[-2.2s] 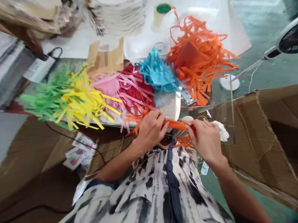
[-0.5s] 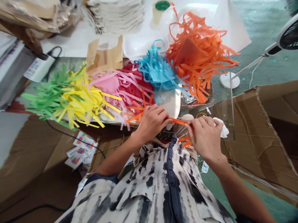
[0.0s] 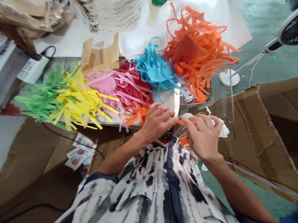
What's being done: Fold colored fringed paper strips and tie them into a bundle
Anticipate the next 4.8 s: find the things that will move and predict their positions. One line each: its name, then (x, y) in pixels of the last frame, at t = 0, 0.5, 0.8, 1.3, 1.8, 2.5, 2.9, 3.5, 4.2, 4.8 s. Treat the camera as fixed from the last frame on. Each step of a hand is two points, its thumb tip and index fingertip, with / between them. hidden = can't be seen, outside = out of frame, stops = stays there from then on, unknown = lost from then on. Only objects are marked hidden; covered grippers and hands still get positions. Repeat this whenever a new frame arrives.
orange fringed paper strip: (180, 123) (182, 123) (180, 122) (179, 122) (177, 122) (186, 129) (178, 139) (161, 126) (141, 118) (134, 123)
left hand: (174, 120)/(177, 119) (170, 124)/(174, 123) (176, 121)/(174, 121) (173, 118)/(169, 118) (171, 127)/(176, 125) (188, 139)/(181, 134) (191, 128)/(188, 127) (172, 100)/(167, 101) (139, 87)/(141, 88) (126, 93)/(131, 94)
right hand: (187, 124)/(184, 122) (193, 131)/(190, 128) (187, 126)/(187, 126) (187, 122)/(190, 124) (188, 126)/(181, 124) (197, 130)/(194, 128) (191, 118)/(189, 119) (166, 66)/(167, 71) (142, 50)/(146, 48) (142, 52)/(144, 47)

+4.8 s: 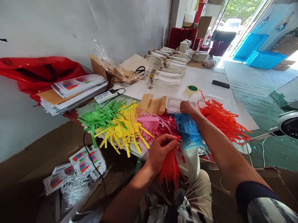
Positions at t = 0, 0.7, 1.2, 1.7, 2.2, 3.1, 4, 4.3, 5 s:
orange fringed paper strip: (170, 165) (181, 168) (192, 172) (199, 173) (202, 179) (255, 158) (250, 163) stops
orange fringed paper strip: (217, 118) (217, 118) (217, 118) (217, 118) (217, 118) (217, 118) (280, 65) (276, 137) (199, 183)
left hand: (180, 141)/(178, 141) (195, 154)/(192, 155) (216, 180)/(215, 180) (223, 188)/(216, 171) (235, 195)/(228, 189) (267, 150)/(256, 148) (281, 66)/(277, 57) (274, 158)/(277, 168) (191, 162)/(190, 154)
right hand: (178, 109)/(180, 106) (201, 150)/(203, 150) (218, 182)/(218, 178) (222, 183)/(224, 180) (231, 189)/(230, 190) outside/(285, 152) (239, 148)/(230, 139) (277, 175)/outside (226, 186)/(218, 186)

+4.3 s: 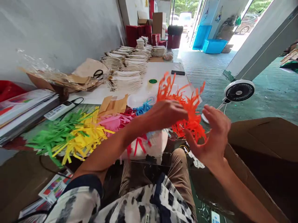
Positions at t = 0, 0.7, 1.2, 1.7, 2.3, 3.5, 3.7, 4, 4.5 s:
orange fringed paper strip: (181, 104) (157, 159) (163, 156) (159, 155) (163, 156) (166, 156) (165, 155) (158, 155) (165, 153)
left hand: (184, 119)/(187, 125) (148, 145)/(148, 139) (163, 165)/(167, 157) (134, 156)/(136, 145) (159, 162)/(156, 162) (161, 158)/(165, 159) (156, 158)/(161, 158) (138, 149)/(142, 150) (163, 162)/(164, 156)
right hand: (188, 130)/(199, 112) (176, 152)/(172, 154) (168, 166)/(166, 151) (172, 165)/(168, 160) (171, 159)/(172, 161) (175, 160)/(168, 154) (175, 165)/(167, 161) (171, 167)/(169, 163) (173, 160)/(170, 159)

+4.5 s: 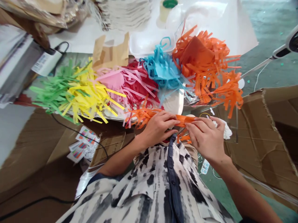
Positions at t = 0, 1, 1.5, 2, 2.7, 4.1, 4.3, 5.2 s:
orange fringed paper strip: (182, 120) (177, 118) (177, 118) (186, 121) (178, 118) (178, 116) stops
left hand: (178, 129)/(180, 123) (171, 115)/(168, 115) (170, 115)/(168, 114) (175, 120)/(179, 119) (166, 118)/(171, 119) (168, 113)/(172, 116) unknown
right hand: (190, 127)/(186, 126) (187, 119)/(191, 124) (187, 117)/(194, 123) (204, 131)/(197, 131) (187, 125)/(184, 122) (191, 121)/(186, 119) (194, 123)/(191, 122) (189, 115)/(191, 118)

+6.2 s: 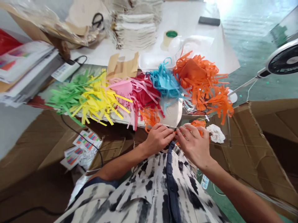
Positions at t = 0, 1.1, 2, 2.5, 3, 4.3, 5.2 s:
orange fringed paper strip: (176, 129) (177, 116) (152, 116) (141, 114) (151, 117) (162, 122) (170, 121)
left hand: (173, 136)/(175, 136) (186, 105)/(179, 105) (156, 109)/(155, 108) (144, 98)/(145, 100) (157, 102)/(157, 103) (179, 118)/(178, 118) (184, 116)/(184, 118)

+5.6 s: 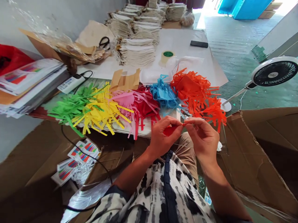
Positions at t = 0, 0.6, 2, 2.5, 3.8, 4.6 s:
orange fringed paper strip: (170, 130) (172, 130) (174, 135) (173, 135) (175, 135) (177, 139)
left hand: (184, 126)/(183, 128) (186, 128)/(184, 129) (185, 134)/(185, 135) (187, 134)/(187, 135) (188, 132)/(186, 132) (189, 137)/(190, 137)
right hand: (186, 125)/(186, 124) (190, 126)/(188, 125) (187, 134)/(187, 132) (190, 136)/(188, 134) (190, 134)/(190, 129) (191, 136)/(189, 136)

